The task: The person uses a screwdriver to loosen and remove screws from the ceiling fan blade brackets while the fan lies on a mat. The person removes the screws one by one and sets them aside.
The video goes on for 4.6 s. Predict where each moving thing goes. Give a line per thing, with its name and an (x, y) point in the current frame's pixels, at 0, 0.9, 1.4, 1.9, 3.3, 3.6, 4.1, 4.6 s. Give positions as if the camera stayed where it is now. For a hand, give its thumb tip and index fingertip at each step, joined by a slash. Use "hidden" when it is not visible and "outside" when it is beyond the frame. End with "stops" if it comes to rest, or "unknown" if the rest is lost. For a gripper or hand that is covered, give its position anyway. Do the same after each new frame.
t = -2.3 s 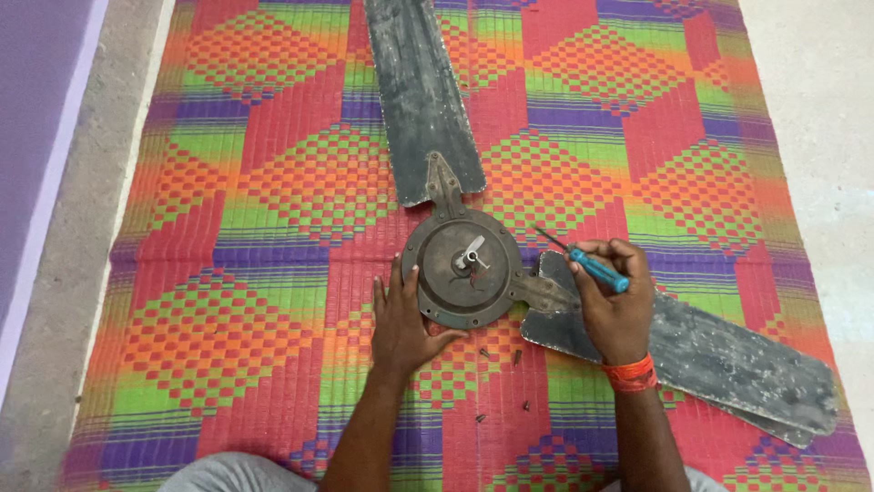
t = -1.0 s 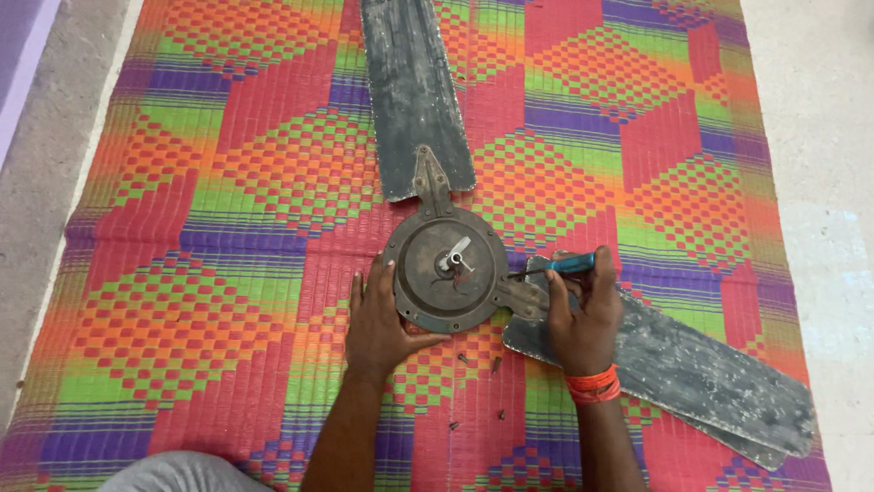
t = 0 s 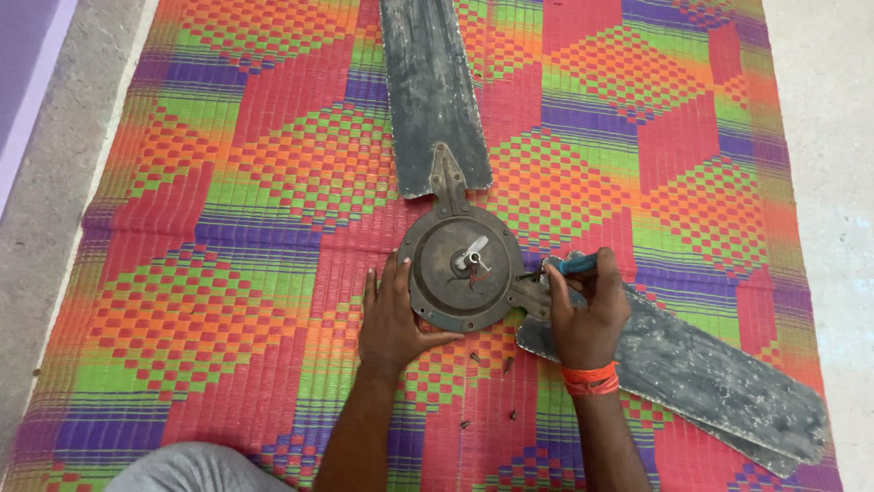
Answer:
blue-handled screwdriver: (564, 268) (559, 272) (552, 275) (563, 274) (554, 275) (574, 271) (568, 280) (579, 278)
worn grey fan blade: (683, 358) (683, 358) (676, 364) (667, 351) (680, 322) stops
right hand: (552, 268)/(597, 245) (556, 280)/(583, 257) (542, 276)/(577, 263) (562, 270)/(600, 253) (544, 282)/(563, 258) (568, 271)/(603, 251) (558, 281)/(597, 258) (569, 280)/(612, 252)

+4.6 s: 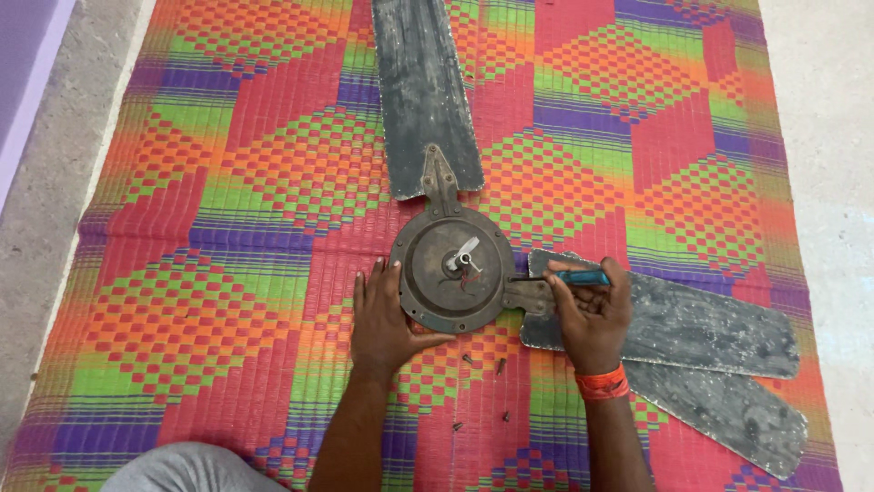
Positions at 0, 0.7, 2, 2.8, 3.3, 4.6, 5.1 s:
blue-handled screwdriver: (565, 277) (565, 277) (553, 274) (548, 281) (546, 279) (557, 274) (556, 273)
left hand: (453, 344)/(397, 264) (454, 346)/(398, 264) (452, 344)/(394, 264) (452, 345)/(395, 262) (452, 344)/(394, 261) (463, 324)/(434, 257) (464, 342)/(439, 278)
right hand: (556, 280)/(597, 251) (592, 272)/(618, 265) (588, 269)/(592, 266) (586, 293)/(575, 279) (542, 282)/(563, 271) (553, 271)/(578, 258) (546, 272)/(575, 265)

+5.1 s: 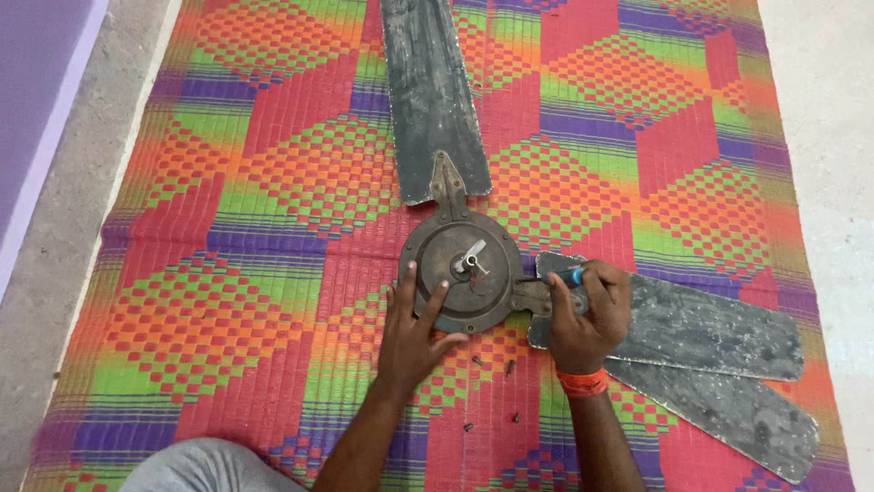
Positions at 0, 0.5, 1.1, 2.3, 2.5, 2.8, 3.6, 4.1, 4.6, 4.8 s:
blue-handled screwdriver: (559, 276) (549, 276) (542, 269) (541, 279) (537, 278) (540, 276) (541, 277) (547, 276) stops
right hand: (549, 275)/(577, 268) (544, 274)/(572, 271) (548, 270)/(565, 261) (549, 275)/(567, 278) (544, 278)/(564, 281) (560, 275)/(567, 275) (556, 277)/(566, 282) (549, 273)/(568, 266) stops

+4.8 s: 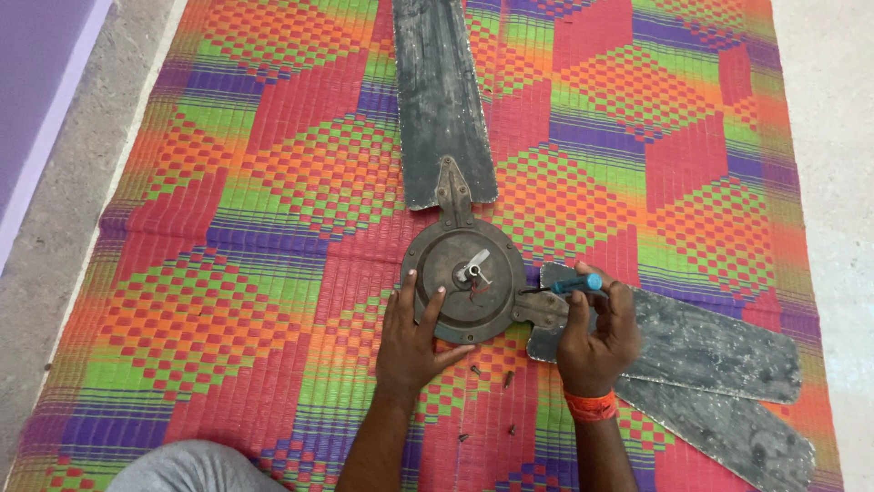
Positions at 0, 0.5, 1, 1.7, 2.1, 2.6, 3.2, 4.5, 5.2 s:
right hand: (578, 288)/(589, 276) (566, 289)/(592, 282) (583, 292)/(597, 275) (566, 291)/(599, 285) (570, 297)/(592, 286) (560, 293)/(581, 295) (571, 296)/(582, 291) (562, 299)/(581, 294) (577, 297)/(584, 290)

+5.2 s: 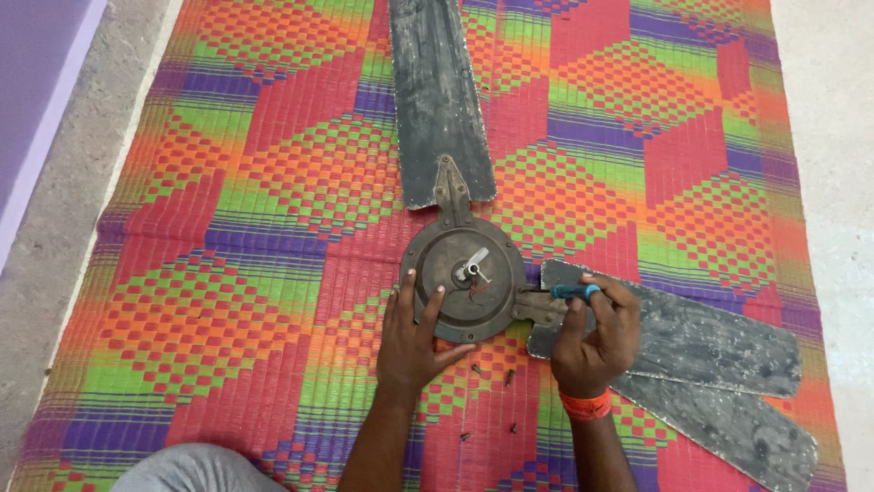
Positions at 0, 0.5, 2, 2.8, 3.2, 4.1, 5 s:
right hand: (577, 295)/(583, 288) (563, 294)/(582, 292) (579, 292)/(591, 279) (579, 294)/(591, 284) (570, 289)/(590, 283) (568, 292)/(589, 283) (560, 291)/(582, 289)

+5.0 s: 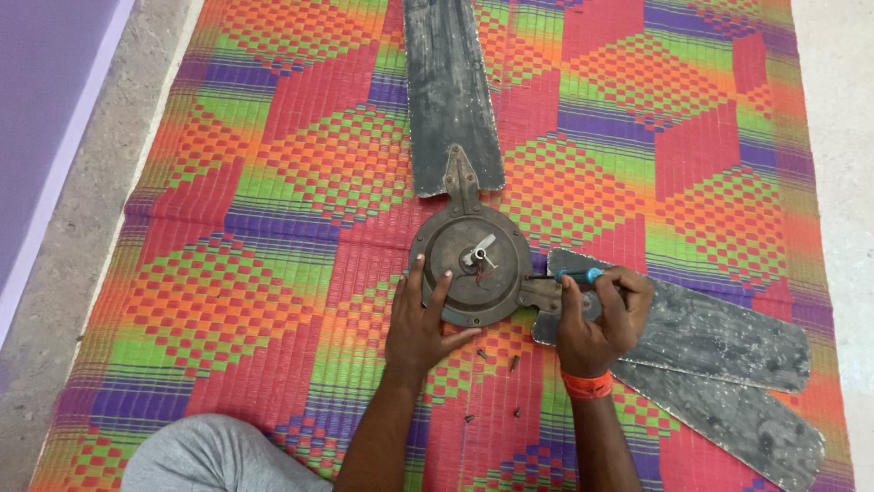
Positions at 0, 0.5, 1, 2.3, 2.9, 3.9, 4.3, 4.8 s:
right hand: (565, 277)/(587, 275) (580, 280)/(597, 269) (564, 276)/(588, 274) (556, 277)/(589, 274) (580, 280)/(600, 266) (568, 280)/(594, 279) (580, 276)/(603, 268) (567, 276)/(602, 275)

